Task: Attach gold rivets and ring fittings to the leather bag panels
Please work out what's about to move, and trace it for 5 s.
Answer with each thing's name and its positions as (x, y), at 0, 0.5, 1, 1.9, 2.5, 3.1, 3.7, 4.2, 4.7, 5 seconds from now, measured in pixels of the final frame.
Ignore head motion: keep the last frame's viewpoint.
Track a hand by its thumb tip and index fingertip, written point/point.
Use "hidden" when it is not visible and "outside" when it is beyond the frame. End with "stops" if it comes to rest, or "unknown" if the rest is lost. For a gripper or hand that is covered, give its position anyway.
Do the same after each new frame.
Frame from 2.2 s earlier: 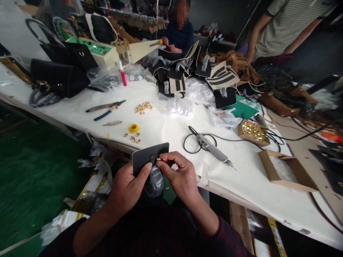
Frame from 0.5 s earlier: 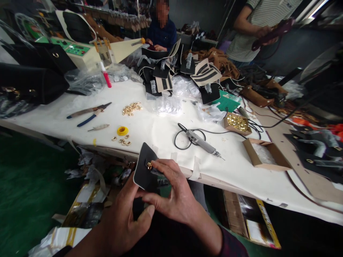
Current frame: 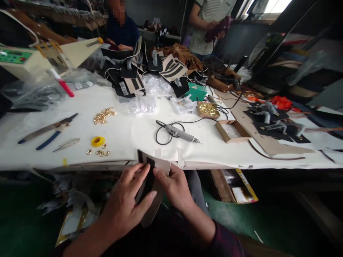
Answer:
black and beige striped leather panel: (153, 184) (160, 184) (159, 182) (164, 179) (165, 177) (164, 178) (165, 179) stops
small gold rivet: hidden hidden hidden hidden hidden hidden (204, 133) (163, 152) stops
left hand: (150, 189)/(151, 164) (161, 162)/(164, 154) (161, 158)/(163, 153) (163, 158)/(165, 153) stops
right hand: (155, 168)/(152, 168) (166, 154)/(164, 154) (163, 156)/(166, 158) (170, 154)/(174, 151) (202, 127)/(202, 127) (202, 127)/(202, 129) (202, 126)/(202, 128) (165, 153)/(164, 156) stops

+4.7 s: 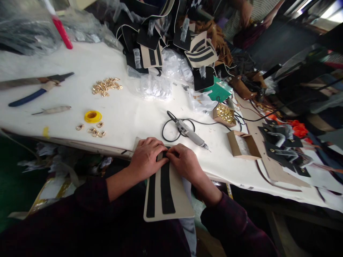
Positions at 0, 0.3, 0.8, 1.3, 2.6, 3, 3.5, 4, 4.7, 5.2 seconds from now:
gray corded electric screwdriver: (192, 136) (192, 136) (192, 136) (192, 136) (192, 136) (192, 136) (192, 136) (192, 136) (196, 127) (210, 135)
right hand: (169, 154)/(168, 155) (169, 153)/(168, 156) (168, 153)/(168, 155) (168, 153)/(169, 154) (168, 153)/(166, 154) (166, 154)/(171, 150) (166, 155)/(171, 154) (167, 154)/(171, 154) (193, 132)/(193, 129) (189, 131)/(189, 131)

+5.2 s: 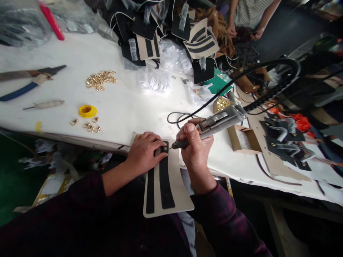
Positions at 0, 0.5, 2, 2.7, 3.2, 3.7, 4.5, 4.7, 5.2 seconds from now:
black and beige striped leather panel: (164, 178) (165, 179) (165, 179) (164, 179) (162, 176) (167, 174) (174, 229) (136, 218) (93, 189)
gray corded electric screwdriver: (209, 128) (201, 129) (194, 131) (192, 127) (179, 112) (192, 128) stops
left hand: (165, 153)/(166, 146) (165, 153)/(166, 145) (166, 152)/(165, 145) (166, 153)/(164, 146) (165, 153)/(167, 146) (167, 153)/(167, 147) (155, 188)/(156, 165) (151, 211)/(159, 191) (97, 174)/(101, 169)
right hand: (187, 123)/(187, 124) (176, 127)/(176, 129) (167, 131)/(172, 135) (166, 129)/(176, 138) (169, 119)/(175, 120) (194, 135)/(200, 126) (202, 220)/(191, 209) (159, 224)/(131, 234) (86, 153)/(84, 149)

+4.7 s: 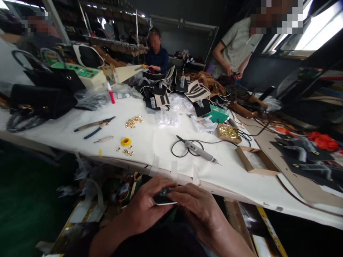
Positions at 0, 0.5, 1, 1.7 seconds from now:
black and beige striped leather panel: (165, 199) (134, 190) (118, 193) (127, 199)
gold ring fitting: hidden (129, 146) (129, 146) (140, 147)
left hand: (173, 203)/(177, 185) (136, 180)/(138, 176) (123, 179)/(125, 177) (130, 181)/(133, 177)
right hand: (179, 203)/(165, 197) (138, 160)/(136, 159) (131, 155)/(132, 152) (138, 145)/(140, 147)

